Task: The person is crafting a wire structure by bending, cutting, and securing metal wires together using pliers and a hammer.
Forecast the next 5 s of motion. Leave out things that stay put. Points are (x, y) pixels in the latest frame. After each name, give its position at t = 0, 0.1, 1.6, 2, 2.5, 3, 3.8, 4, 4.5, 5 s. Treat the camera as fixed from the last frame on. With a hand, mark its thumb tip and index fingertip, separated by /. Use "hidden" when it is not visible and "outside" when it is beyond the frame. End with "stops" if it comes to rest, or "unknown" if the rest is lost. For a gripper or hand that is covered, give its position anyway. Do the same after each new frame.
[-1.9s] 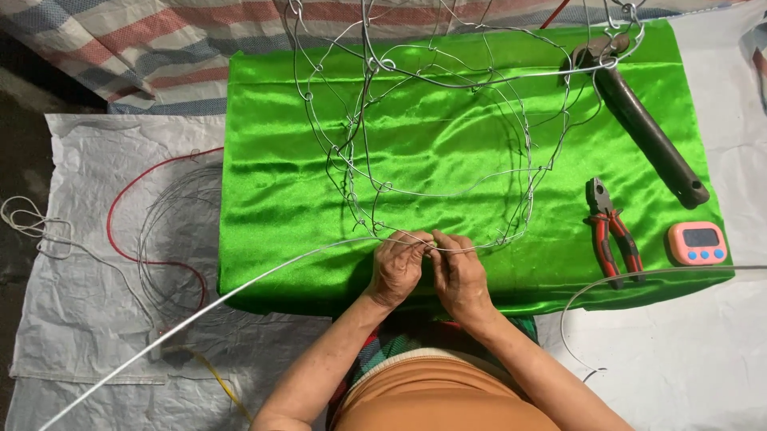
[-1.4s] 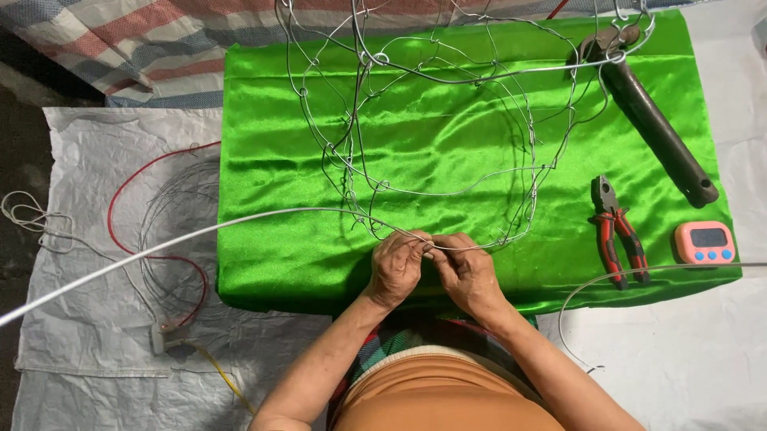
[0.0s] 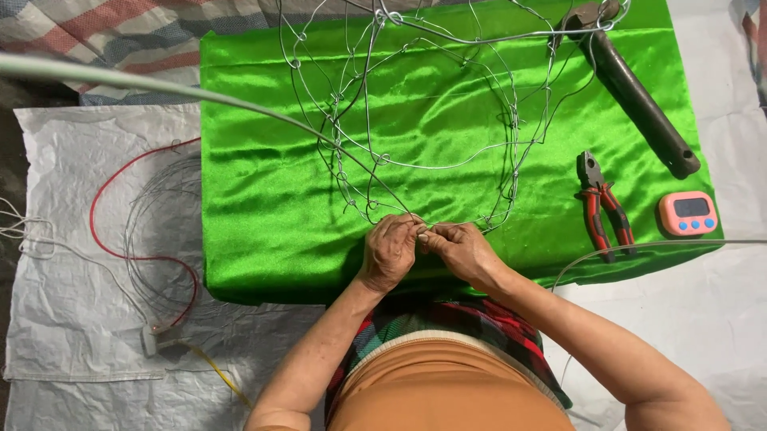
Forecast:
red and black pliers: (599, 200) (599, 200) (599, 200) (599, 200) (599, 200) (601, 203) (488, 297) (482, 292) (476, 278) (473, 274)
long silver wire strand: (228, 99) (227, 99) (183, 167) (187, 184) (206, 188) (201, 199) (200, 182) (201, 183) (201, 174) (200, 172)
right hand: (422, 238)/(427, 256) (422, 237)/(427, 254) (431, 243)/(425, 230) (434, 242)/(423, 231) (496, 235)/(499, 223) (587, 217)/(610, 216) (489, 315)/(474, 309) (481, 310)/(480, 312) (481, 296)/(484, 292) (478, 287)/(481, 283)

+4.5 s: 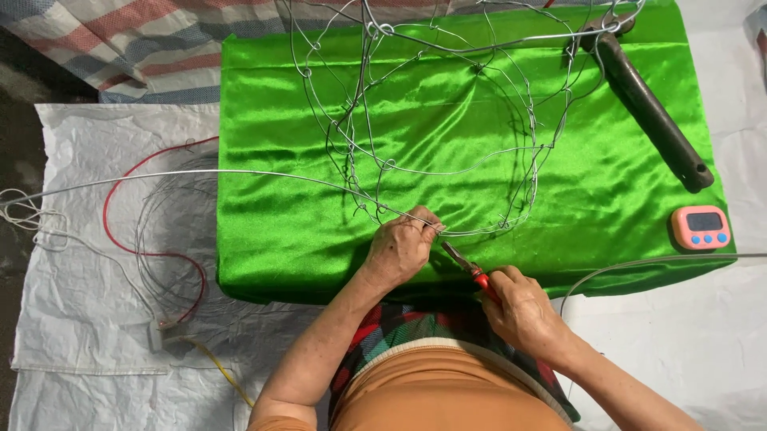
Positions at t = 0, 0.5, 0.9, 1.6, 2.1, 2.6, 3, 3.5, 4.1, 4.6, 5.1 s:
red and black pliers: (483, 281) (481, 277) (481, 276) (482, 273) (475, 275) (474, 307) (483, 295) (478, 269) (475, 273) (472, 274) (471, 279)
long silver wire strand: (216, 171) (215, 170) (214, 174) (214, 174) (217, 179) (214, 151) (214, 156) (213, 155) (213, 179) (213, 187) (230, 142)
right hand: (488, 299)/(491, 295) (485, 290)/(488, 286) (487, 289)/(490, 285) (486, 289)/(490, 284) (478, 301)/(481, 296) (486, 327)/(487, 340) (481, 320)/(496, 327) (480, 296)/(489, 294) (469, 294)/(478, 262) (462, 296)/(471, 249) (465, 303)/(461, 284)

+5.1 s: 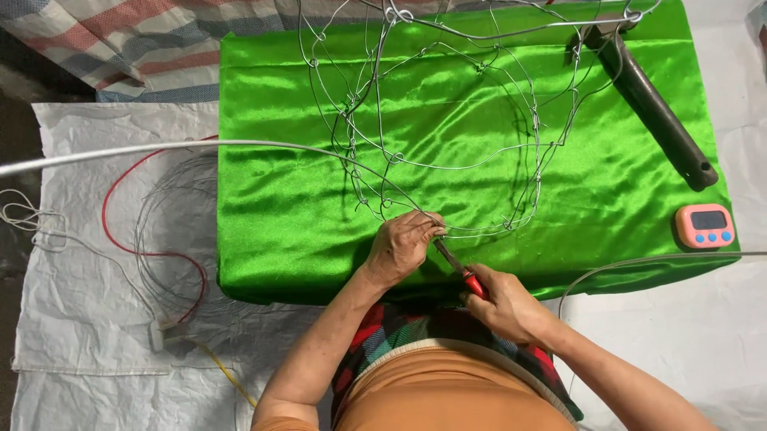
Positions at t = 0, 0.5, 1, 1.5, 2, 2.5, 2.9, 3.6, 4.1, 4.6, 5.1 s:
red and black pliers: (471, 280) (473, 298) (461, 297) (481, 309) (487, 301) (489, 305) (482, 314) (494, 266) (492, 262) stops
wire mesh basket frame: (452, 93) (456, 111) (453, 113) (456, 109) (454, 110) (452, 110) (452, 108) stops
long silver wire strand: (228, 142) (384, 92) (273, 103) (286, 110) (277, 115) (278, 118) (276, 115) (276, 115) (280, 118) (423, 88) (451, 93)
right hand: (466, 304)/(461, 284) (477, 300)/(455, 303) (466, 307)/(446, 301) (486, 327)/(456, 300) (490, 318)/(495, 269) (483, 321)/(479, 312) (476, 337)/(477, 335) (494, 280)/(501, 276) (491, 277)/(502, 277) (495, 277)/(506, 271) (508, 282)/(513, 275)

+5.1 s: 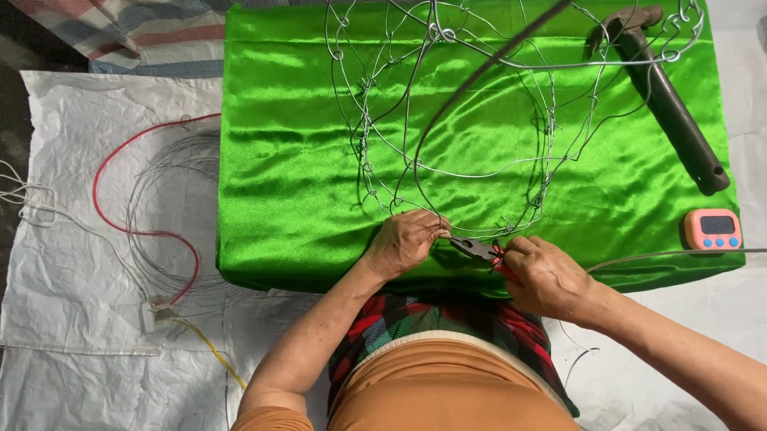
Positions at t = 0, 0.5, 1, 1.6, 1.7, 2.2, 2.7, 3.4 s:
red and black pliers: (501, 259) (504, 264) (510, 260) (587, 267) (618, 234) (620, 213) stops
wire mesh basket frame: (471, 98) (472, 105) (472, 104) (472, 101) (467, 98) (460, 95) (467, 90) (474, 79)
long silver wire strand: (465, 86) (483, 88) (547, 102) (476, 82) (444, 66) (447, 64) (623, 98) (606, 94)
right hand: (512, 281)/(517, 275) (513, 288)/(529, 288) (507, 275)/(513, 288) (572, 281)/(584, 287) (596, 248)/(607, 257) (521, 233)/(529, 226) (442, 215)/(445, 213) (480, 189)/(476, 200)

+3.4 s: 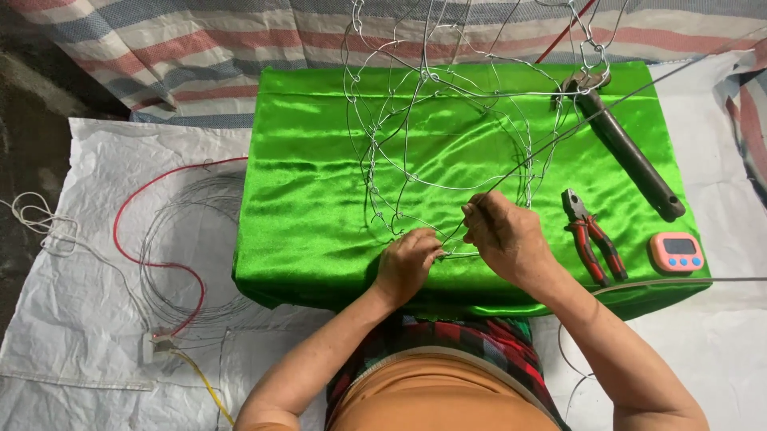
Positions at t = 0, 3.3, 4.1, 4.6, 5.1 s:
wire mesh basket frame: (461, 126) (460, 113) (458, 119) (450, 114) (459, 119)
long silver wire strand: (563, 135) (621, 161) (539, 110) (507, 106) (559, 111)
left hand: (441, 248)/(437, 246) (455, 234)/(440, 235) (449, 238)/(442, 237) (454, 237)/(447, 236) (456, 237)/(449, 236)
right hand: (467, 207)/(464, 216) outside (478, 198)/(474, 198) (461, 227)/(458, 230) (470, 237)/(470, 223)

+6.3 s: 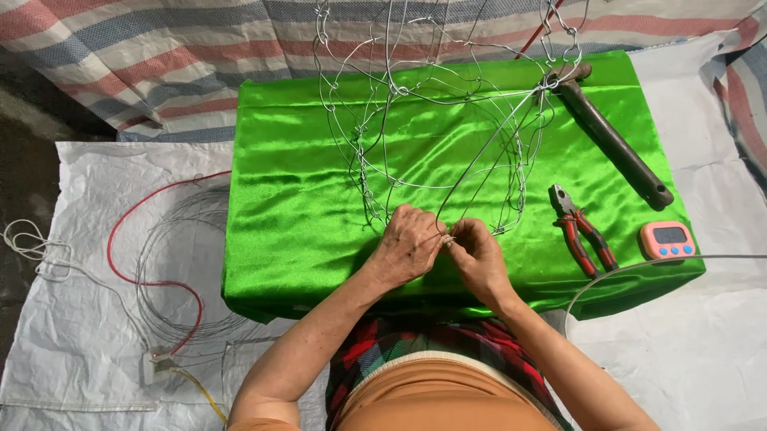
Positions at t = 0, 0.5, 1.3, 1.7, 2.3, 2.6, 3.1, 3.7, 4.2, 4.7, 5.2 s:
long silver wire strand: (533, 93) (517, 97) (517, 101) (510, 107) (517, 128) (515, 146) (540, 200) (519, 175) (522, 175) (512, 162) (492, 222)
left hand: (445, 235)/(440, 234) (448, 238)/(441, 237) (449, 240)/(441, 240) (450, 242)/(440, 242) (450, 248)/(439, 256) (452, 249)/(443, 254) (446, 239)/(435, 250) (447, 238)/(437, 249) (454, 239)/(440, 241) (456, 235)/(445, 237) (456, 228)/(444, 233)
right hand: (446, 243)/(452, 233) (472, 248)/(474, 215) (476, 251)/(477, 219) (467, 263)/(467, 229) (460, 285)/(470, 250) (460, 309)/(459, 278) (529, 383)/(519, 349) (495, 319)/(498, 308) (484, 249)/(487, 239) (476, 294)/(464, 277) (491, 361)/(476, 349)

